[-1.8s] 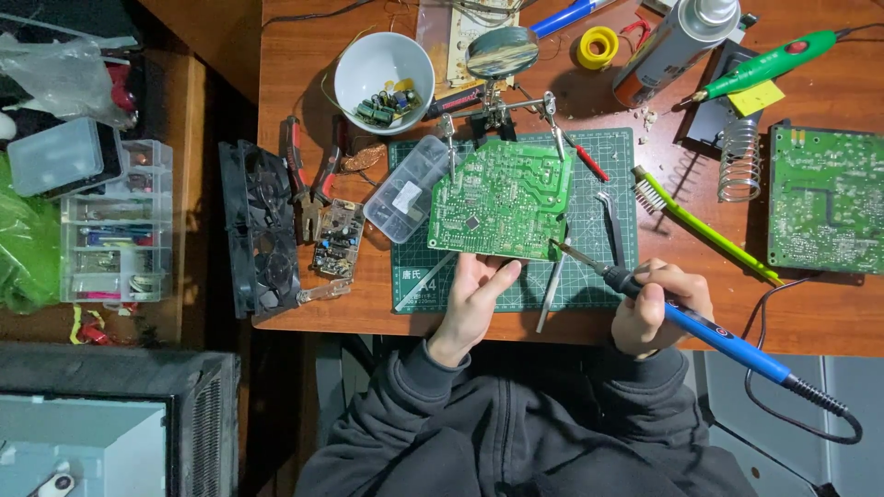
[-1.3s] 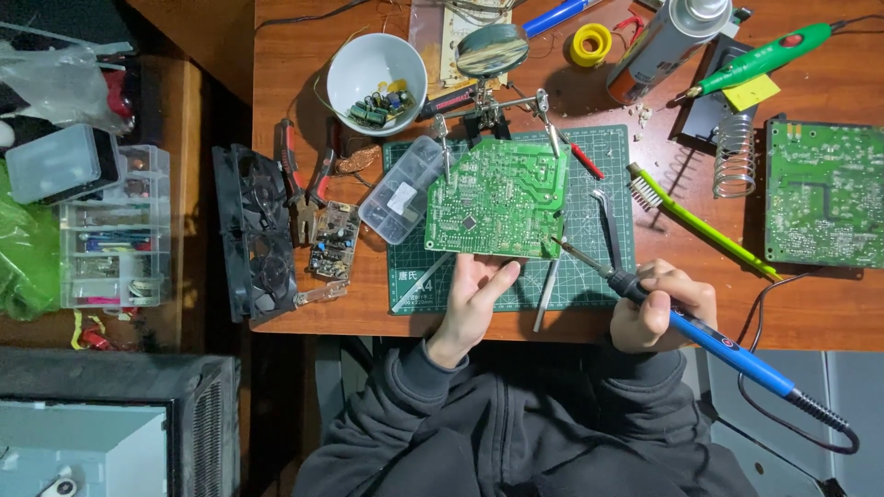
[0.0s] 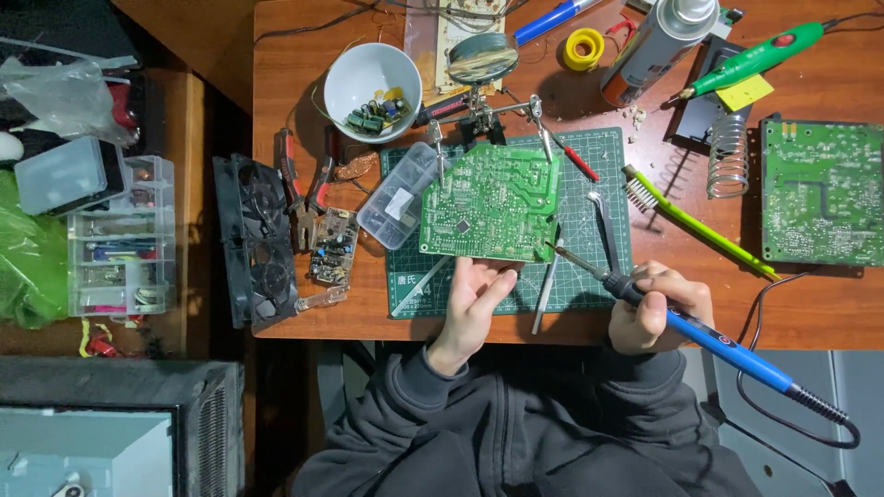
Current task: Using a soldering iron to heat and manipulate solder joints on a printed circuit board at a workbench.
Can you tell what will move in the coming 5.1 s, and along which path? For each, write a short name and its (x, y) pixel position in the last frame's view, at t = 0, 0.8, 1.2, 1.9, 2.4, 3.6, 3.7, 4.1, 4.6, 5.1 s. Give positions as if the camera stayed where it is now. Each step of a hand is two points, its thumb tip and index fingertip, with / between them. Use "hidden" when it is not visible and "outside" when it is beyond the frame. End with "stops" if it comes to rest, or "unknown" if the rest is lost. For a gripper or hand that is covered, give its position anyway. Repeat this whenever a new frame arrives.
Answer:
blue soldering iron: (695, 330) (686, 337) (678, 334) (672, 325) (677, 319) (682, 310) (682, 311) (679, 308) (681, 306) (689, 315)
left hand: (504, 284)/(490, 249) (527, 293)/(508, 247) (526, 289)/(509, 247) (518, 292)/(504, 254) (515, 291)/(501, 256) (506, 291)/(499, 262) stops
right hand: (657, 292)/(648, 290) (648, 298)/(640, 296) (633, 296)/(627, 294) (624, 287)/(618, 286) (630, 283)/(623, 282) (634, 274)/(624, 273) (638, 273)/(629, 270) (633, 271)/(623, 272) (635, 270)/(624, 271) (643, 277)/(632, 278)

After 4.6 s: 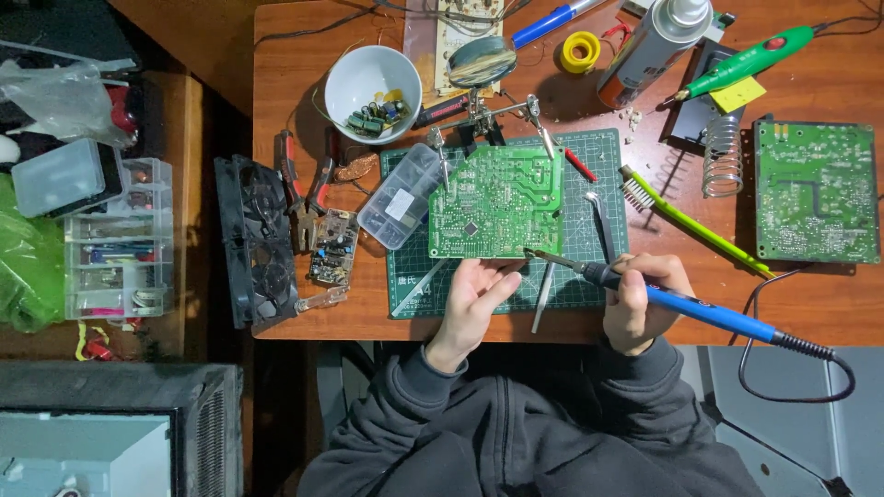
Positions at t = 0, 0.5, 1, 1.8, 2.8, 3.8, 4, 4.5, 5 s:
blue soldering iron: (678, 302) (686, 311) (680, 304) (686, 314) (680, 310) (694, 318) stops
right hand: (633, 267)/(622, 269) (641, 274)/(630, 275) (632, 267)/(622, 267) (641, 279)/(630, 279) (634, 275)/(624, 276) (656, 283)/(643, 282) (657, 283)/(645, 281) (657, 283)/(648, 285) (650, 279)/(638, 279)

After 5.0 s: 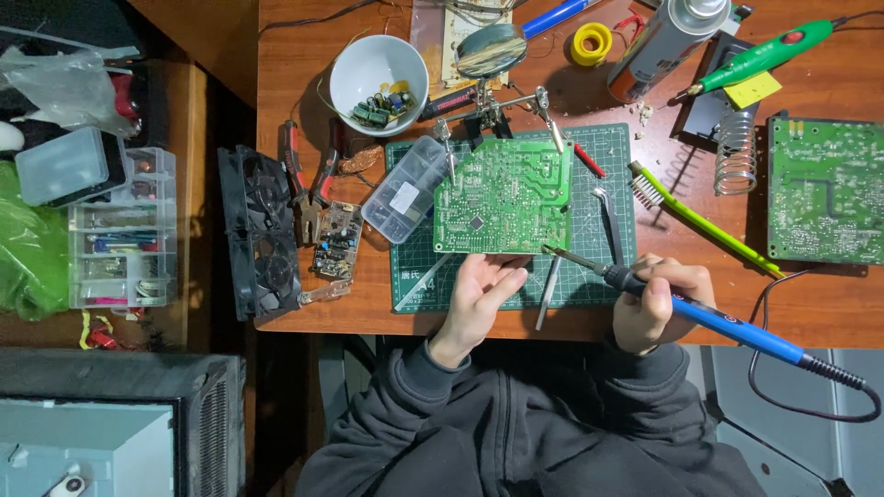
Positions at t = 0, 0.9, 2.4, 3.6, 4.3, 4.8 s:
blue soldering iron: (700, 315) (700, 313) (710, 320) (690, 319) (693, 330) (697, 333)

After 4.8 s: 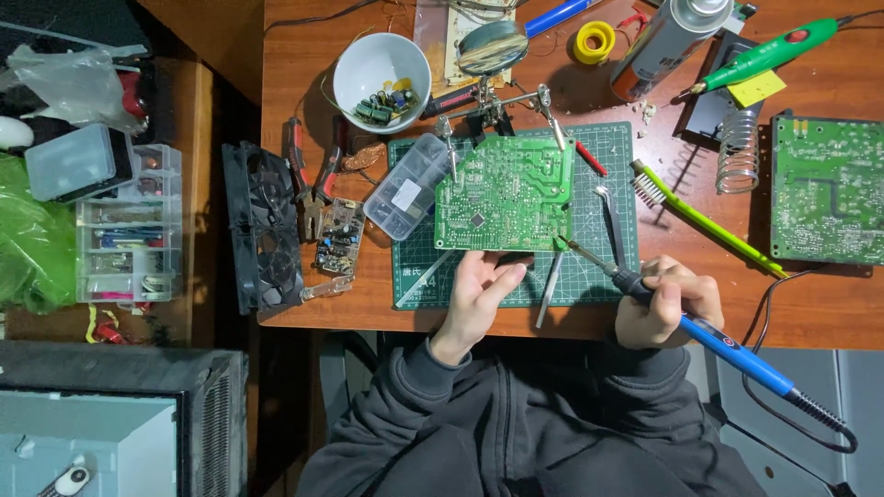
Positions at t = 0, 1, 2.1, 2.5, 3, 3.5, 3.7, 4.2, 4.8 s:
blue soldering iron: (698, 331) (694, 331) (694, 317) (699, 326) (691, 327) (681, 325) (681, 327) stops
left hand: (513, 280)/(503, 249) (513, 280)/(502, 246) (532, 300)/(520, 268) (535, 297)/(524, 244) stops
right hand: (673, 281)/(655, 288) (668, 282)/(651, 290) (653, 279)/(652, 259) (654, 277)/(647, 277) (638, 277)/(633, 275) (625, 275)/(622, 271) (626, 277)/(621, 273) stops

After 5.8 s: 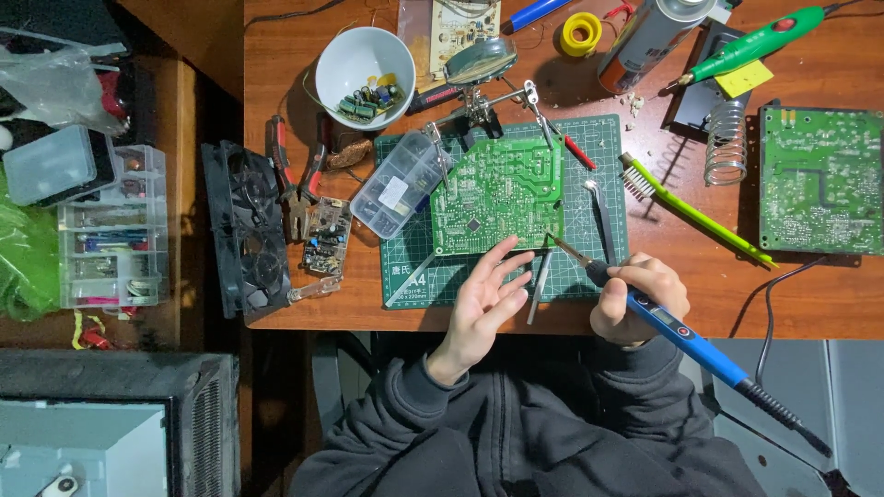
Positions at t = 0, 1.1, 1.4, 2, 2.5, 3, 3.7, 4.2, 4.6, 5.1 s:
blue soldering iron: (670, 327) (708, 322) (690, 313) (688, 305) stops
left hand: (523, 293)/(514, 237) (514, 292)/(512, 230) (508, 290)/(498, 228) (505, 284)/(493, 225) stops
right hand: (615, 276)/(610, 273) (667, 285)/(653, 277) (644, 277)/(637, 270) (638, 265)/(632, 259) stops

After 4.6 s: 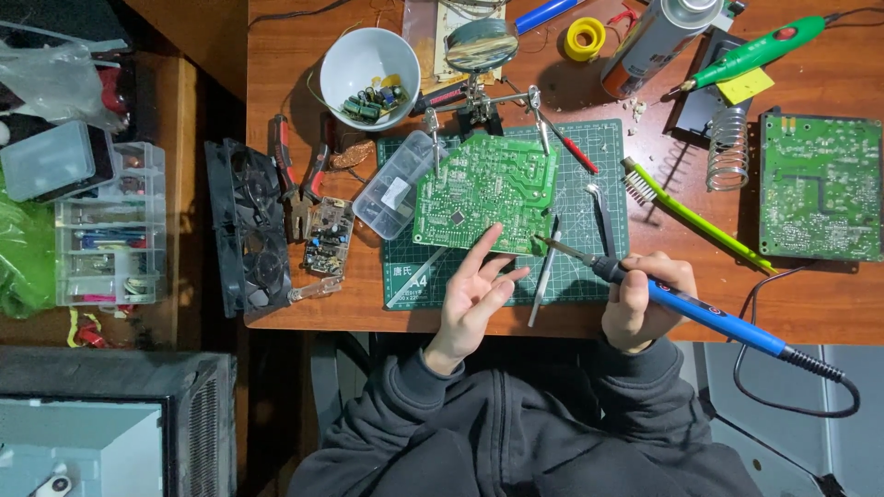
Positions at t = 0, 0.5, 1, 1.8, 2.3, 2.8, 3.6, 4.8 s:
blue soldering iron: (687, 306) (684, 311) (670, 332) (659, 330) (663, 333) (668, 333) (670, 330) (673, 324)
right hand: (640, 265)/(633, 259) (636, 267)/(631, 263) (615, 281)/(615, 275) (606, 280)/(604, 276) (614, 284)/(609, 278) (617, 285)/(612, 280) (620, 283)/(615, 276) (624, 275)/(618, 271)

